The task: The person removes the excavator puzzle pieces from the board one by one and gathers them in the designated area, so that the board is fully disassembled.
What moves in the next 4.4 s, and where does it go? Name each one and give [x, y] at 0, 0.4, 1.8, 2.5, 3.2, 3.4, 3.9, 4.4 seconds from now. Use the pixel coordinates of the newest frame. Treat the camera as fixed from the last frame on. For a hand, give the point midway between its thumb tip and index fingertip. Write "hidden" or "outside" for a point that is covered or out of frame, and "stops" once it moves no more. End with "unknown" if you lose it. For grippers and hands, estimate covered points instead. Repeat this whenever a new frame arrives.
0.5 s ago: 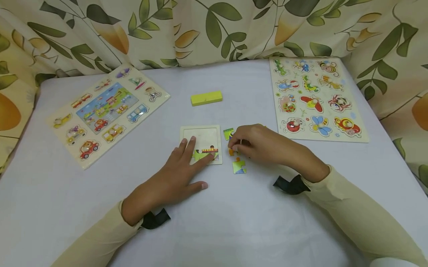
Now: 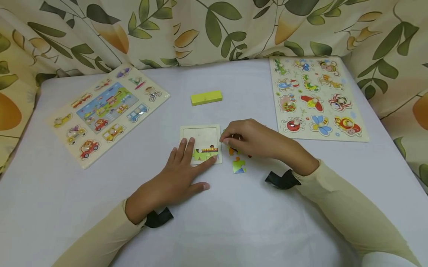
lime green jigsaw edge piece: [199, 155] [199, 155] [200, 155] [199, 155] [201, 150] [204, 150] [213, 150] [226, 150]
right hand: [231, 144] [220, 143] [205, 148] [204, 152] [206, 146] [210, 145] [220, 145] [232, 147]

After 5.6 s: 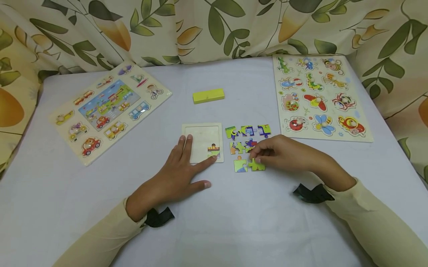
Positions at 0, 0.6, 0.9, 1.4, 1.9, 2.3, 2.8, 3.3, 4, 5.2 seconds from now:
right hand: [262, 162] [262, 163] [262, 161] [259, 156] [250, 151] [240, 148] [226, 142] [220, 141] [218, 143] [218, 149]

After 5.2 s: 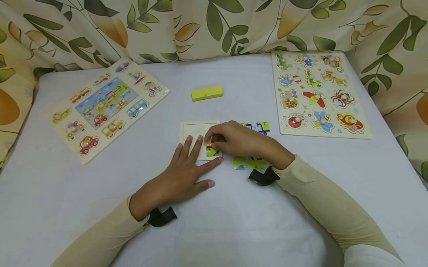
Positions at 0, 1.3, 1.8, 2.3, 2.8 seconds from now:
green jigsaw corner piece with red stripe: [212, 150] [232, 145] [252, 148] [269, 160] [273, 163]
right hand: [217, 147] [239, 142] [259, 144] [275, 155] [279, 158]

